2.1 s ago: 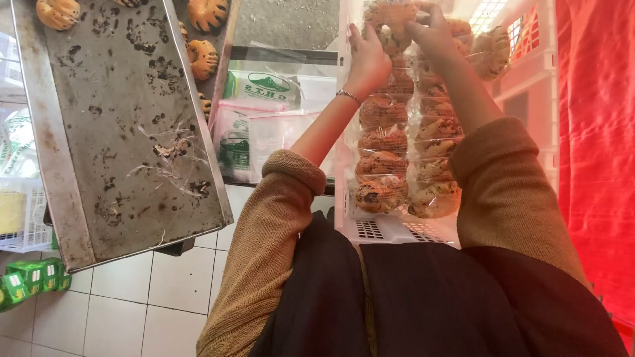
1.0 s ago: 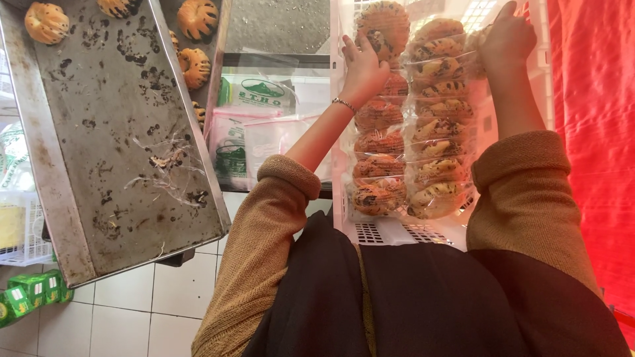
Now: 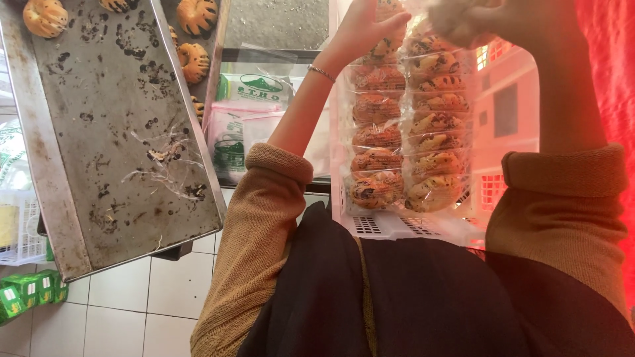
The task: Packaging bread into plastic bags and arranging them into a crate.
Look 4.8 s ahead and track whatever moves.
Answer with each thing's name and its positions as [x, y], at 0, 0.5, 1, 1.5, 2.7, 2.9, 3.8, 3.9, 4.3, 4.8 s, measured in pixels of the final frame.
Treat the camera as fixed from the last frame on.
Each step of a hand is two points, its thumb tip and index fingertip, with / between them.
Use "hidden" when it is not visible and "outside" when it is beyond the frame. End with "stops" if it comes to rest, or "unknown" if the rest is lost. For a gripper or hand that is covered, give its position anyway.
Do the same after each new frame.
bagged chocolate-striped bun: [458, 20] [399, 45] [385, 61] [384, 62] [380, 70] [380, 70] hidden hidden hidden hidden
left hand: [410, 21]/outside [382, 56]/[380, 37] [373, 68]/[352, 27] [380, 92]/[369, 49] [380, 99]/[353, 50] [304, 111]/[284, 77] [187, 180]/[199, 171] [185, 183]/[197, 175] [183, 192]/[194, 186] [175, 191]/[188, 184]
right hand: [472, 12]/[480, 7] [422, 45]/[420, 17] [401, 57]/[403, 41] [394, 65]/[417, 25] [422, 52]/[434, 19] [443, 32]/[449, 1] [228, 154]/[227, 142] [244, 157]/[240, 136] [263, 159]/[239, 141] [264, 151]/[244, 138]

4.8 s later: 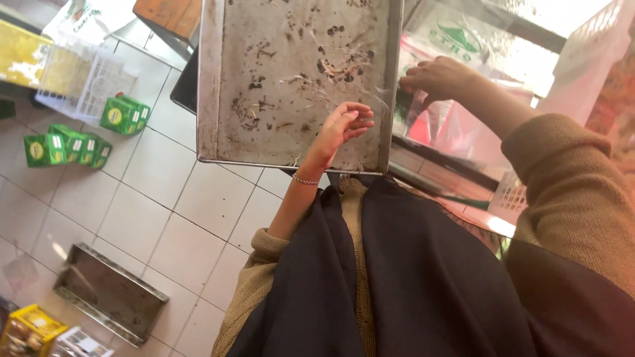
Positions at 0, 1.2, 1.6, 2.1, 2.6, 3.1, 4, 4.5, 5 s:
clear plastic bag: hidden [429, 89] [392, 81] [337, 70] [330, 57] [341, 57] [327, 21] [345, 28] [337, 32]
left hand: [352, 112]/[366, 111] [323, 101]/[335, 95] [361, 84]/[354, 57] [318, 57]/[320, 53] [324, 48]/[272, 31] [337, 40]/[294, 23] [367, 50]/[368, 26] [363, 57]/outside [351, 50]/[300, 2]
right hand: [424, 110]/[407, 87] [441, 95]/[441, 89] [409, 53]/[398, 57] [368, 32]/[353, 17] [356, 36]/[364, 33] [347, 42]/[333, 31] [336, 50]/outside [339, 42]/[323, 36] outside

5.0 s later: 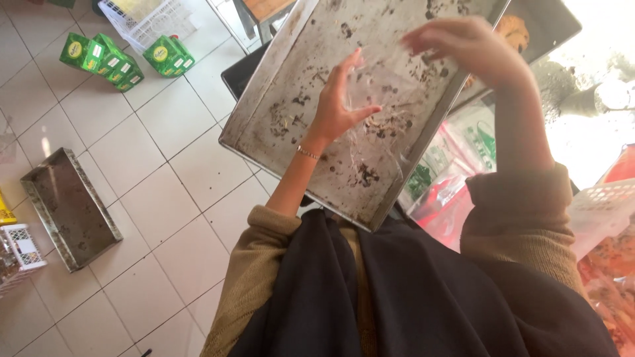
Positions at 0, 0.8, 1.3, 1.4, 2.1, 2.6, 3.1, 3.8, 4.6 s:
clear plastic bag: [377, 91] [358, 97] [355, 97] [354, 97] [353, 91] [353, 92] [352, 94] [351, 98] [353, 118]
ring-shaped chocolate-striped bun: hidden outside outside outside outside outside outside outside [385, 83]
left hand: [383, 111]/[358, 51] [380, 117]/[356, 65] [377, 114]/[358, 71] [377, 115]/[358, 71] [378, 109]/[361, 70] [378, 110]/[361, 70] [376, 111]/[358, 71] [368, 115]/[337, 66] [372, 145]/[338, 86]
right hand: [419, 44]/[404, 46] outside outside outside outside outside outside outside [379, 88]/[382, 51]

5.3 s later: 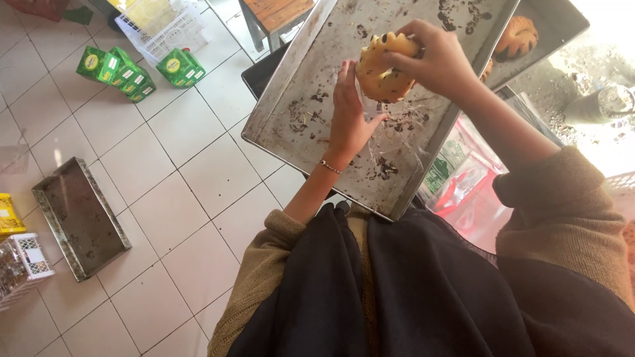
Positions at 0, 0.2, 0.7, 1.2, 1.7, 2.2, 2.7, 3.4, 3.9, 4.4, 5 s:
clear plastic bag: [369, 99] [374, 95] [361, 92] [368, 82] [376, 88] [380, 87] [388, 105] [386, 104] [382, 99] [372, 82] [388, 80]
ring-shaped chocolate-striped bun: [387, 67] [387, 74] [390, 69] [394, 71] [391, 83] [393, 75] [390, 100] [388, 106] [384, 103] [373, 89] [387, 89]
left hand: [389, 115]/[350, 62] [394, 113]/[352, 60] [392, 116]/[358, 51] [385, 113]/[354, 46] [388, 116]/[361, 47] [381, 97]/[361, 45] [375, 106]/[377, 86] [377, 103]/[380, 73] [379, 96]/[380, 75] [350, 75]/[346, 61] [402, 109]/[378, 53]
right hand: [385, 62]/[399, 40] [381, 74]/[397, 47] [390, 66]/[403, 44] [397, 70]/[408, 44] [396, 88]/[397, 61] [397, 76]/[405, 50] [398, 90]/[393, 73] [391, 93]/[382, 82] [384, 95]/[371, 83] [398, 70]/[397, 53] [389, 78]/[385, 76]

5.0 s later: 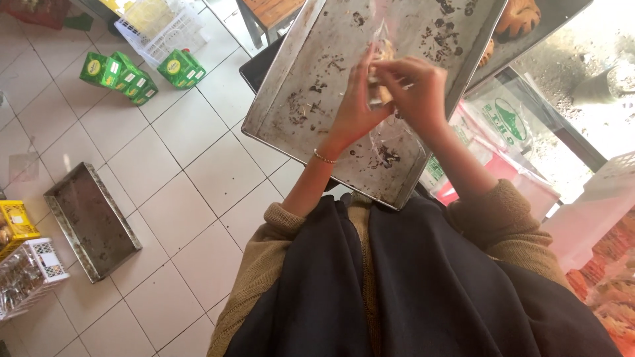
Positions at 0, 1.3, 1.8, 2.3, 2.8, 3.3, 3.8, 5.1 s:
clear plastic bag: [381, 69] [378, 122] [354, 109] [357, 107] [365, 114] [368, 118] [373, 138] [347, 109]
ring-shaped chocolate-striped bun: [381, 79] [379, 133] [355, 121] [358, 120] [366, 124] [370, 121] [373, 140] [345, 112]
left hand: [397, 98]/[370, 44] [361, 100]/[374, 68] [312, 89]/[319, 59] [302, 85]/[327, 61] [331, 102]/[343, 74] [317, 94]/[339, 80] [316, 113]/[331, 127] [300, 95]/[321, 92]
right hand: [383, 68]/[378, 66] [421, 37]/[417, 39] [448, 52]/[444, 16] [395, 88]/[391, 70] [388, 87]/[370, 81] [401, 76]/[385, 72] [416, 103]/[418, 114] [410, 89]/[404, 59]

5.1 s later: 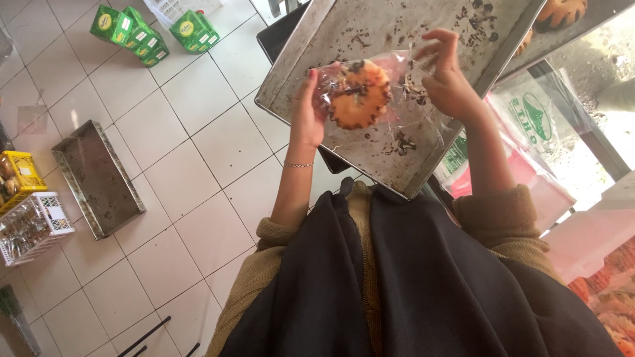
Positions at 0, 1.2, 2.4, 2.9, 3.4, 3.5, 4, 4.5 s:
clear plastic bag: [361, 92] [416, 128] outside outside outside outside outside outside
ring-shaped chocolate-striped bun: [358, 95] [415, 130] outside outside outside outside outside outside
left hand: [313, 74]/[335, 72] [385, 89]/[405, 93] outside outside outside outside outside outside
right hand: [430, 76]/[427, 42] [471, 117]/[476, 119] [625, 342]/outside outside outside outside outside outside

